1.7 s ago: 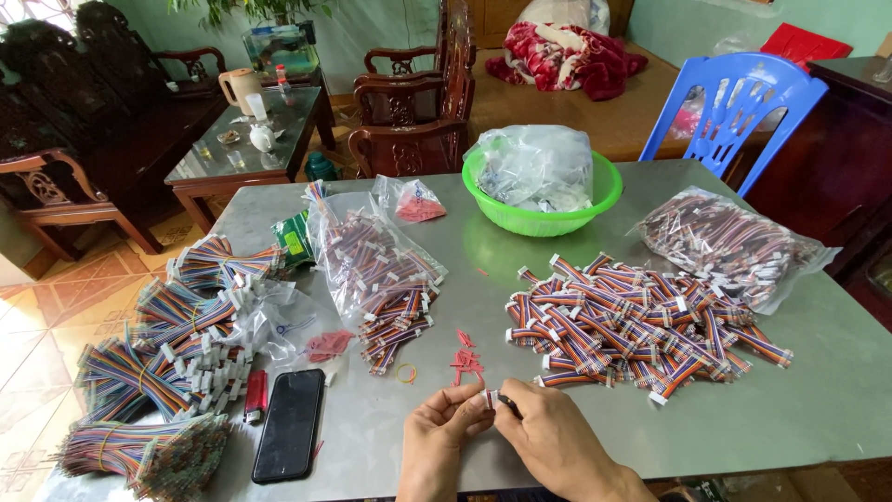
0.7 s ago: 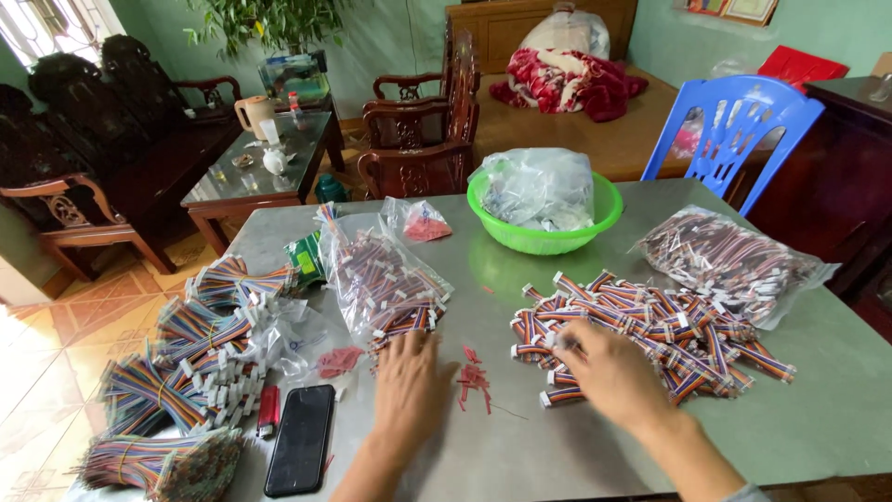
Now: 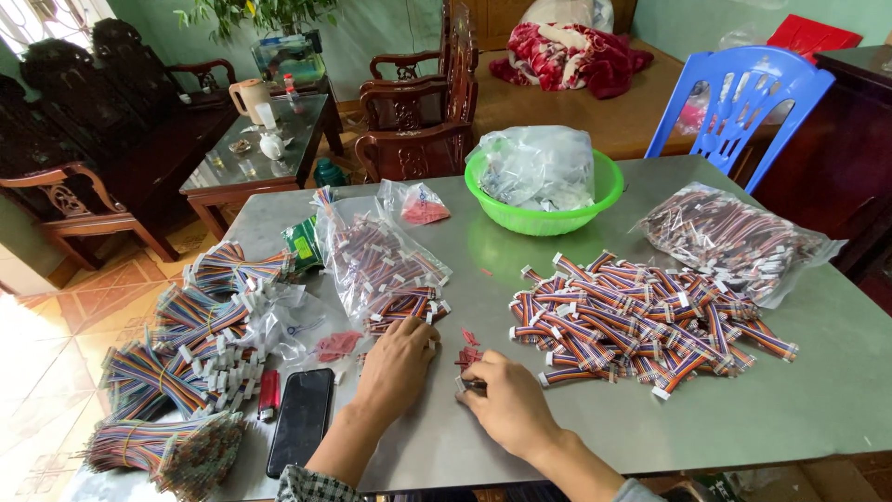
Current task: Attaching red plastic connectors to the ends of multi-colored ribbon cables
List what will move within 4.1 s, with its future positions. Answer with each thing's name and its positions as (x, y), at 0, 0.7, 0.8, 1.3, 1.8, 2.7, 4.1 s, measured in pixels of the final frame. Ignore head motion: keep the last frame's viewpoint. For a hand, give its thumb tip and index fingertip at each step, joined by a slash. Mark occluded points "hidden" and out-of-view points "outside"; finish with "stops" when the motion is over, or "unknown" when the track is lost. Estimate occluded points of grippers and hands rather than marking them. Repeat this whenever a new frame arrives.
small black hand tool: (474, 385) (538, 385) (547, 388) (524, 413) (517, 400) (517, 402) (527, 373)
multi-colored ribbon cable: hidden (401, 345) (426, 350) (500, 386) (503, 392) (504, 395) (519, 372)
left hand: (432, 344)/(434, 342) (391, 322)/(403, 293) (411, 336)/(423, 317) (480, 387)/(481, 374) (488, 393)/(493, 382) (492, 393)/(494, 383) (459, 389)/(475, 374)
right hand: (462, 397)/(465, 385) (522, 392)/(508, 365) (529, 393)/(522, 383) (522, 399)/(502, 371) (497, 406)/(482, 377) (510, 401)/(535, 418) (529, 383)/(525, 379)

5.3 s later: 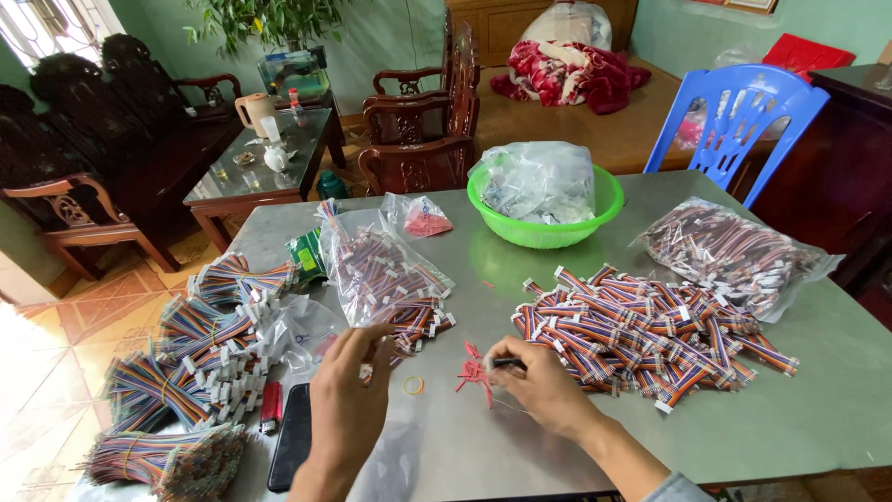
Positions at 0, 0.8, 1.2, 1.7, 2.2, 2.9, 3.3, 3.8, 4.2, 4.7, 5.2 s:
small black hand tool: (507, 364) (553, 397) (524, 416) (516, 395) (509, 413) (539, 349) (473, 379) (509, 368) (527, 416) (523, 415) (520, 407)
multi-colored ribbon cable: (381, 357) (497, 379) (505, 400) (505, 402) (501, 407) (529, 346) hidden hidden hidden hidden hidden
multi-colored ribbon cable: hidden hidden hidden hidden hidden hidden (378, 331) (399, 338) (494, 392) (501, 404) (506, 402)
left hand: (387, 342)/(393, 335) (464, 393)/(464, 383) (484, 401)/(484, 390) (482, 403)/(485, 394) (492, 409)/(491, 398) (390, 331)/(377, 320) (384, 328)/(380, 330) (382, 321)/(388, 312) (470, 394)/(476, 379) (487, 403)/(492, 393) (489, 401)/(491, 393)
right hand: (488, 374)/(488, 373) (529, 398)/(509, 387) (518, 414)/(499, 388) (495, 417)/(498, 396) (506, 412)/(520, 423) (529, 353)/(532, 349) (466, 389)/(461, 378) (498, 375)/(485, 368) (509, 408)/(493, 391) (499, 413)/(488, 390) (512, 406)/(529, 419)

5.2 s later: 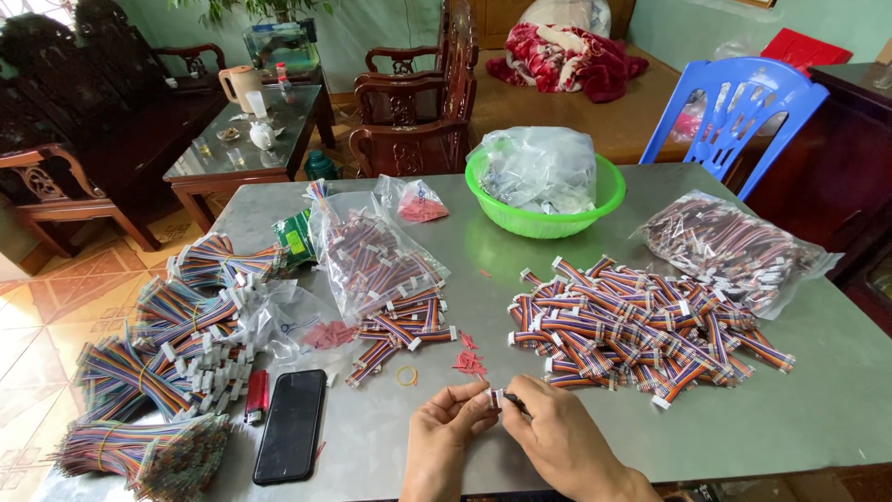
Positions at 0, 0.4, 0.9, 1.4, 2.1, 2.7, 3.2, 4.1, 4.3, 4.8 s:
small black hand tool: (516, 403) (503, 403) (545, 333) (488, 366) (503, 363) (542, 361) (516, 412) (516, 399) (506, 400) (519, 391)
multi-colored ribbon cable: (502, 399) (497, 397) (533, 343) (511, 344) stops
multi-colored ribbon cable: hidden hidden hidden (378, 330) (392, 328) (453, 357) (493, 388) (498, 396) stops
left hand: (485, 397)/(486, 388) (485, 398)/(485, 388) (417, 342)/(418, 337) (377, 344)/(379, 336) (375, 355)/(366, 340) (426, 367)/(422, 358) (471, 390)/(473, 374) (480, 394)/(481, 385) stops
right hand: (508, 402)/(526, 416) (500, 402)/(515, 413) (529, 337)/(533, 339) (493, 374)/(488, 372) (489, 376)/(491, 370) (525, 365)/(506, 359) (503, 401)/(485, 387) (503, 399)/(521, 411) (501, 400)/(515, 413) (524, 399)/(515, 393)

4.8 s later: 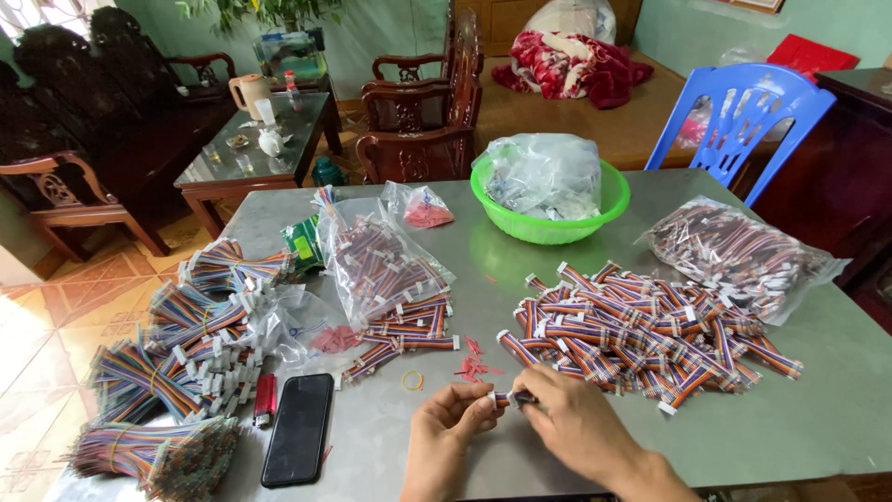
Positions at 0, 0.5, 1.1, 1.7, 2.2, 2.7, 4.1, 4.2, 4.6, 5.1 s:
small black hand tool: (525, 397) (517, 368) (549, 365) (522, 416) (528, 399) (509, 408) (533, 368) (530, 360) (501, 374) (492, 400)
multi-colored ribbon cable: (429, 343) (444, 346) (414, 342) (499, 400) (504, 396) (502, 403) (531, 370) hidden hidden hidden
multi-colored ribbon cable: hidden hidden hidden hidden hidden hidden (422, 361) (426, 367) (438, 351) (440, 341)
left hand: (488, 401)/(490, 392) (449, 351)/(452, 340) (435, 348)/(438, 344) (487, 398)/(491, 385) (486, 397)/(487, 389) (493, 404)/(492, 399) (431, 375)/(429, 352) (430, 371)/(434, 363) (410, 366)/(448, 349) (413, 337)/(416, 332)
right hand: (531, 406)/(521, 399) (507, 377)/(506, 369) (535, 373)/(519, 364) (514, 416)/(495, 390) (513, 403)/(520, 411) (508, 409)/(522, 421) (534, 376)/(534, 378) (531, 367)/(527, 367) (497, 380)/(491, 378) (494, 401)/(500, 400)

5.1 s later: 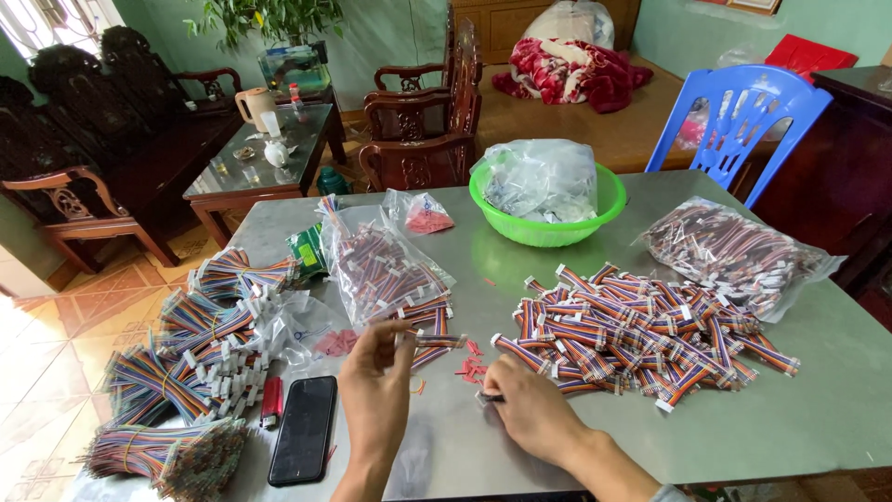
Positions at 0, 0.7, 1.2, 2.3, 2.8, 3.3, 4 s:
small black hand tool: (491, 399) (511, 270) (513, 332) (512, 405) (500, 418) (500, 405) (558, 337)
multi-colored ribbon cable: (436, 340) (421, 359) (415, 358) (478, 385) (488, 405) (492, 402) (551, 333)
left hand: (411, 338)/(414, 332) (394, 376)/(392, 362) (387, 372)/(388, 358) (457, 391)/(459, 378) (477, 401)/(482, 393) (480, 402)/(482, 393) (448, 355)/(442, 344)
right hand: (493, 400)/(498, 399) (513, 278)/(501, 271) (513, 339)/(505, 340) (506, 403)/(480, 380) (485, 414)/(469, 383) (499, 405)/(515, 419) (541, 350)/(552, 331)

